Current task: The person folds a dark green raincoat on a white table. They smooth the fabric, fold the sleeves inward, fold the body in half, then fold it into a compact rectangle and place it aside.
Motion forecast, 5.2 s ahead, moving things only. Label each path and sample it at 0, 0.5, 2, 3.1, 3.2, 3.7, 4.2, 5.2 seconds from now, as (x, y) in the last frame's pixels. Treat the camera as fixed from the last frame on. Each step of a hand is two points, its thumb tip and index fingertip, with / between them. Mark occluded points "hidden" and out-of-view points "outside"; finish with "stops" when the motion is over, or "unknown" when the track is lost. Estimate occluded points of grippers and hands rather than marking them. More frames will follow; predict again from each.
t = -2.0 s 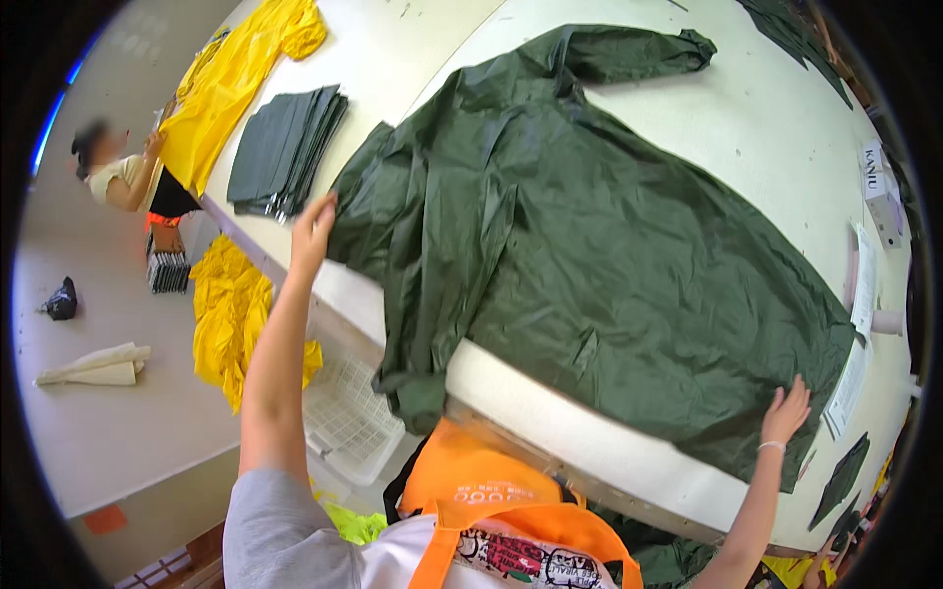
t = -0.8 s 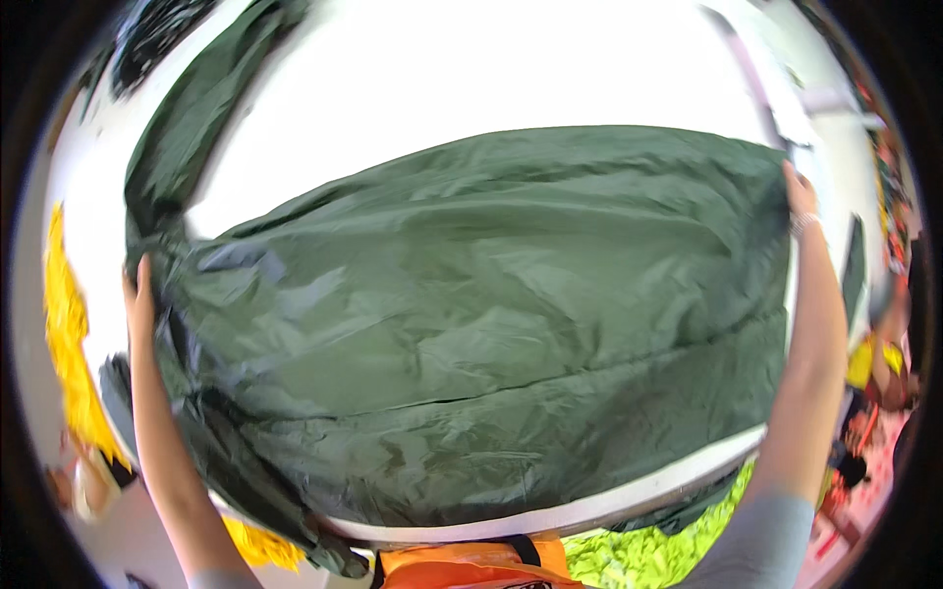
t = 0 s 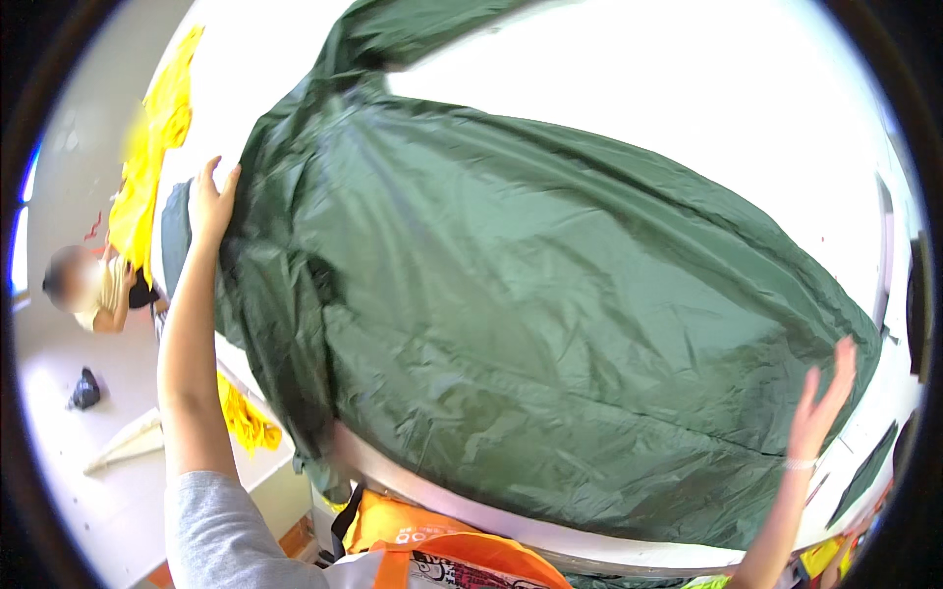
dark green raincoat: (523, 317) (457, 332) (527, 375) (514, 394) (560, 394) (631, 361) (560, 381) (502, 381)
pink thread snips: (820, 482) (820, 482) (820, 482) (820, 482) (820, 482) hidden hidden outside
left hand: (233, 168)/(216, 158) (237, 316)/(211, 298) (409, 506)/(439, 473) (404, 536)/(411, 510) (396, 529)/(401, 492) (399, 509)/(401, 460) (406, 524)/(410, 477) (383, 545)/(390, 515)
right hand: (823, 367)/(845, 341) (420, 504)/(427, 484) (452, 574)/(436, 577) (412, 559)/(416, 552) (406, 552)/(410, 545) (817, 466)/(819, 459) (832, 438)/(833, 440) (424, 550)/(427, 537)

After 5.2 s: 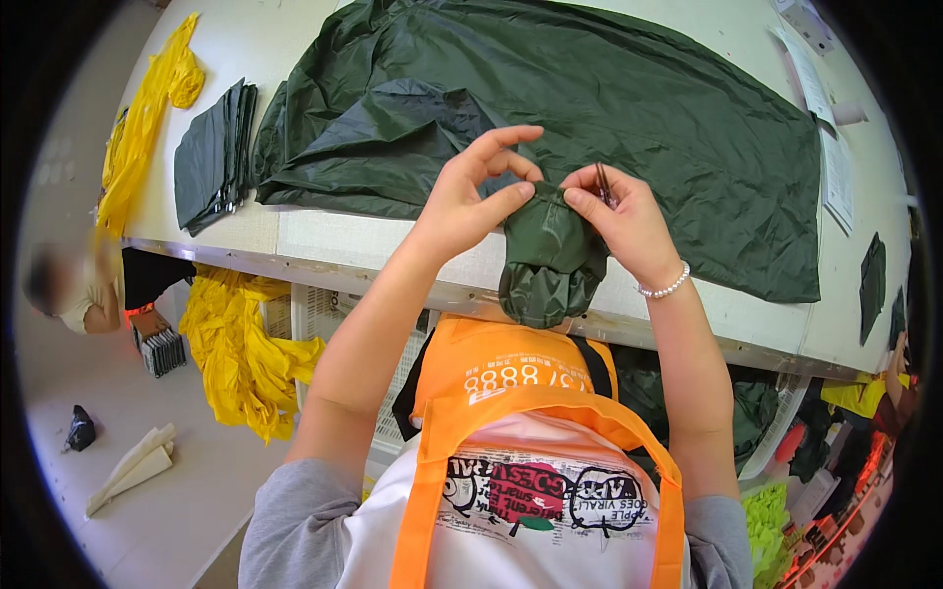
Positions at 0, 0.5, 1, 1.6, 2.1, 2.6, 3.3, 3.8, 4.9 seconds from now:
dark green raincoat: (560, 118) (557, 105) (551, 104) (555, 110) (555, 113) (553, 108) (542, 108) (558, 92) (564, 83)
pink thread snips: (604, 187) (597, 196) (581, 199) (606, 179) (591, 185) (630, 204) (616, 201) (617, 171) hidden
left hand: (528, 191)/(534, 134) (558, 172)/(561, 143) (549, 167)/(551, 150) (555, 195)/(542, 182) (562, 198)/(551, 189) (549, 170)/(546, 156) (420, 89)/(410, 73) (491, 113)/(464, 117) (468, 147)/(530, 83)
right hand: (566, 198)/(561, 188) (580, 192)/(582, 180) (568, 185)/(569, 177) (578, 177)/(593, 154) (582, 196)/(593, 176) (608, 225)/(603, 183) (561, 203)/(569, 179) (550, 210)/(558, 160) (650, 154)/(654, 137)

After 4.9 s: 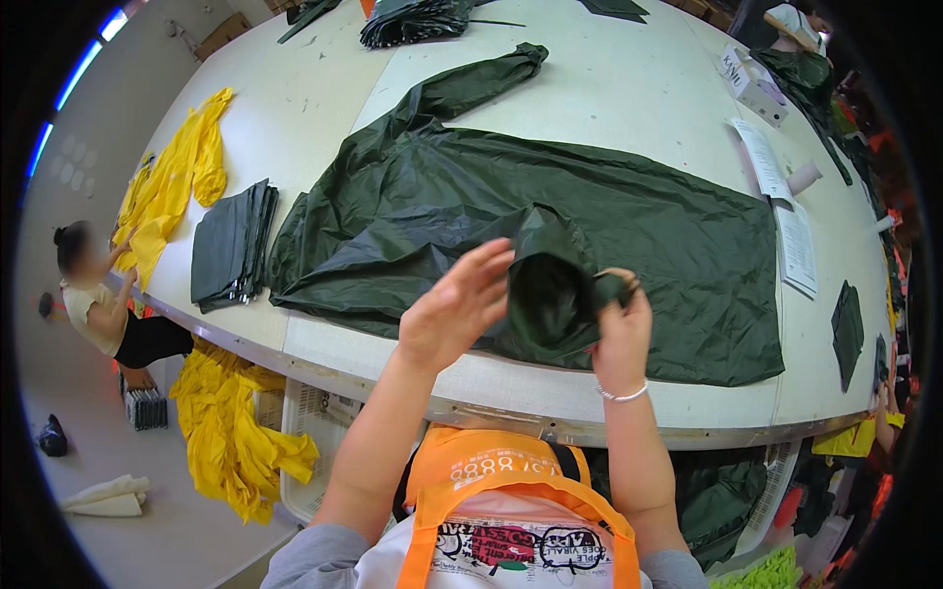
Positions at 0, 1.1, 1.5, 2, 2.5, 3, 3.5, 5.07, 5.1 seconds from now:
dark green raincoat: (530, 236) (566, 249) (578, 249) (611, 270) (565, 265) (481, 250) (466, 252) (464, 267) (467, 268)
left hand: (455, 296)/(503, 240) (497, 317)/(483, 268) (489, 321)/(477, 269) (449, 289)/(434, 253) (441, 258)/(442, 226) (335, 277)/(331, 239) (294, 305)/(296, 294) (304, 338)/(303, 310) (311, 338)/(308, 311)
right hand: (595, 288)/(600, 273) (674, 305)/(675, 320) (624, 319)/(634, 329) (791, 321)/(794, 318) (700, 301)/(692, 309) (717, 296)/(723, 283) (706, 299)/(710, 292) (715, 346)/(727, 333) (698, 356)/(713, 340)

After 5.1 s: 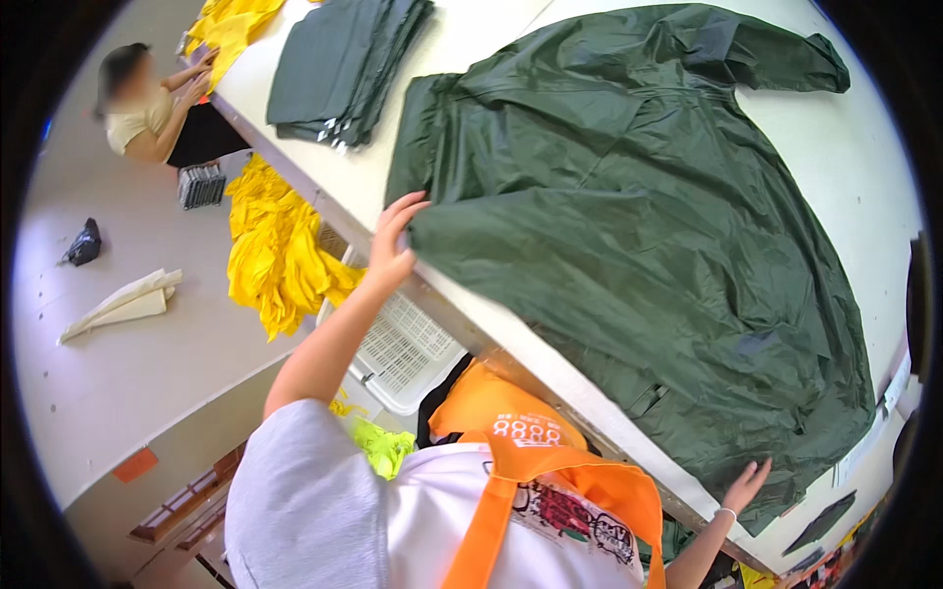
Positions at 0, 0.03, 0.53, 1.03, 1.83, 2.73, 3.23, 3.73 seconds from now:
dark green raincoat: (648, 243) (650, 245) (668, 293) (683, 321) (685, 332) (697, 360) (700, 354) (706, 360)
left hand: (408, 237)/(418, 201) (418, 239)/(425, 204) (403, 208)/(400, 193) (393, 187)/(389, 170) (626, 397)/(630, 393) (638, 389)/(645, 386) (654, 372)/(666, 375) (666, 372)/(661, 371)
right hand: (763, 464)/(777, 460) (749, 457)/(766, 453) (777, 461)/(784, 450) (775, 460)/(772, 467) (646, 413)/(668, 392) (650, 419)/(653, 416) (607, 417)/(615, 418) (629, 415)/(623, 426)

